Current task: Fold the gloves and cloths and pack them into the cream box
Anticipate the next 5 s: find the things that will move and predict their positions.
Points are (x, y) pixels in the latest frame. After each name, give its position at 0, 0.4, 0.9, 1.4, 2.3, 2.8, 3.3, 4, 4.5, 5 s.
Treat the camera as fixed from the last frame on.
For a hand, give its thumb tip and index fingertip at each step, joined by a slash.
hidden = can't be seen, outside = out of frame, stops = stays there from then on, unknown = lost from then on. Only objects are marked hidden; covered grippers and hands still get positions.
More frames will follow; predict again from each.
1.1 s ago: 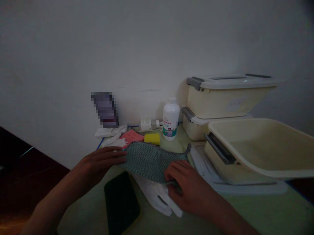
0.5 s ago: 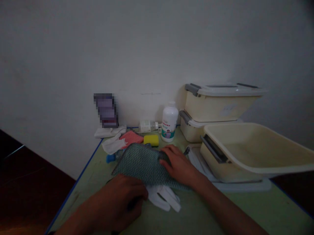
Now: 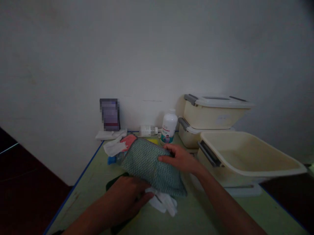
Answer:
green knitted cloth with loop: (152, 167) (155, 173) (152, 168) (149, 164) (152, 167) (155, 163) (155, 163) (154, 164) (153, 167) (153, 164)
left hand: (152, 194)/(151, 198) (133, 167)/(150, 164) (141, 163)/(131, 145) (131, 167)/(135, 162) (140, 160)/(139, 149) (147, 176)/(145, 173) (149, 177)/(145, 173) (147, 180)/(144, 175) (146, 173)/(141, 172) (144, 179)/(143, 174)
right hand: (158, 158)/(162, 158) (168, 158)/(165, 155) (166, 164)/(172, 141) (172, 165)/(168, 161) (151, 183)/(154, 170) (153, 180)/(154, 177) (155, 174)/(157, 176) (150, 182)/(152, 180) (156, 176)/(156, 178) (153, 180)/(152, 181)

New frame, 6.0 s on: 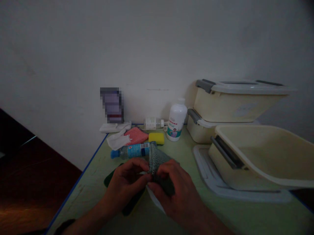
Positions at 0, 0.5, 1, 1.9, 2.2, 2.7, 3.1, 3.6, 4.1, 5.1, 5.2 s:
green knitted cloth with loop: (160, 163) (158, 168) (160, 162) (156, 172) (151, 164) (155, 182) (157, 176) (153, 180) (155, 181) (155, 168) (156, 168)
left hand: (153, 176)/(148, 172) (151, 172)/(144, 169) (149, 174)/(145, 169) (135, 161)/(141, 152) (142, 155)/(144, 152) (134, 154)/(143, 159) (146, 159)/(148, 158) (145, 157)/(147, 155) (146, 158)/(147, 159) (148, 162)/(149, 155) (147, 162)/(148, 155)
right hand: (153, 182)/(157, 180) (163, 171)/(164, 174) (157, 180)/(149, 178) (162, 165)/(167, 145) (161, 184)/(158, 170) (170, 166)/(163, 156) (169, 154)/(162, 155) (164, 161)/(161, 162) (175, 151)/(175, 169) (165, 168)/(160, 162) (167, 164)/(162, 165)

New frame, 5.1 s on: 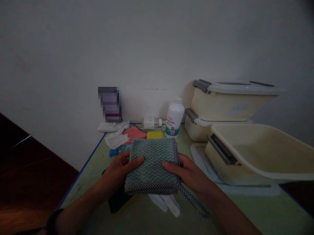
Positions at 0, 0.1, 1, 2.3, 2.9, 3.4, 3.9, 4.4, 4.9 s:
green knitted cloth with loop: (153, 166) (154, 165) (154, 172) (153, 164) (147, 182) (146, 180) (143, 179) (182, 175) (282, 145)
right hand: (163, 165)/(158, 160) (164, 162)/(160, 162) (171, 164)/(170, 170) (166, 154)/(165, 149) (170, 148)/(170, 148) (163, 156)/(160, 148) (153, 169)/(148, 160) (187, 149)/(181, 143) (289, 121)/(275, 123)

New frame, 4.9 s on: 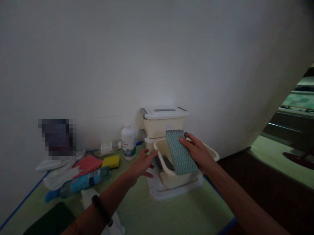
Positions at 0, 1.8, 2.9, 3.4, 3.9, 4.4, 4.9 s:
green knitted cloth with loop: (181, 153) (127, 193) (126, 191) (128, 196) (129, 196) (132, 194) (174, 176)
open cream plastic box: (184, 163) (118, 203) (117, 204) (117, 206) (119, 208) (121, 205) (178, 174)
left hand: (157, 150)/(151, 151) (72, 205)/(72, 191) (69, 207)/(71, 191) (69, 206)/(70, 192) (69, 209)/(69, 193) (71, 202)/(71, 188) (147, 165)/(140, 160)
right hand: (178, 138)/(179, 139) (124, 183)/(122, 177) (126, 213)/(119, 186) (132, 201)/(124, 185) (131, 193)/(137, 194) (138, 190)/(143, 186) (177, 173)/(182, 171)

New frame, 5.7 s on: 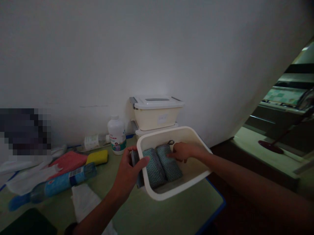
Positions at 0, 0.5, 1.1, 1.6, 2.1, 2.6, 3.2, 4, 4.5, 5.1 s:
green knitted cloth with loop: (169, 163) (169, 161) (155, 162) stops
open cream plastic box: (173, 162) (174, 157) (171, 156) stops
white glove: (88, 206) (88, 206) (88, 206) (82, 226) (89, 202) (84, 206) (80, 205) (70, 220) (71, 222) (67, 216)
left hand: (149, 156)/(140, 151) (150, 148)/(144, 147) (116, 165)/(115, 159) (77, 189)/(88, 186) (76, 188)/(79, 184) (77, 193)/(76, 193) (73, 189)/(76, 175) (76, 199)/(75, 197) (78, 197)/(80, 197) (73, 186)/(73, 187)
right hand: (168, 155)/(177, 161) (170, 158)/(177, 160) (147, 145)/(145, 147) (87, 197)/(86, 200) (96, 196)/(97, 201) (83, 208)/(86, 214) (97, 192)/(99, 185) (89, 192)/(92, 199) (93, 195)/(106, 192) (98, 184)/(103, 185)

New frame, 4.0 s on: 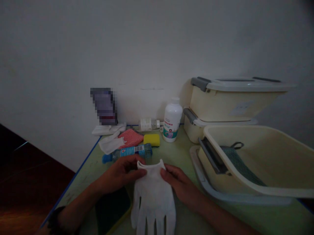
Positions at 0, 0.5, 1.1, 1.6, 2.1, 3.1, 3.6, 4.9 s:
white glove: (154, 196) (154, 197) (153, 191) (164, 186) (153, 180) (158, 185) (157, 180) (157, 180)
left hand: (146, 173)/(144, 170) (146, 170)/(146, 171) (143, 160)/(141, 160) (150, 177)/(148, 174) (144, 161)/(141, 160) (140, 179)/(144, 178) (136, 184)/(146, 183) (139, 180)/(149, 180)
right hand: (158, 171)/(157, 177) (160, 175)/(169, 176) (164, 165)/(166, 167) (162, 172)/(160, 170) (163, 185)/(166, 182) (168, 186)/(163, 174) (172, 186)/(162, 182) (174, 190)/(166, 188)

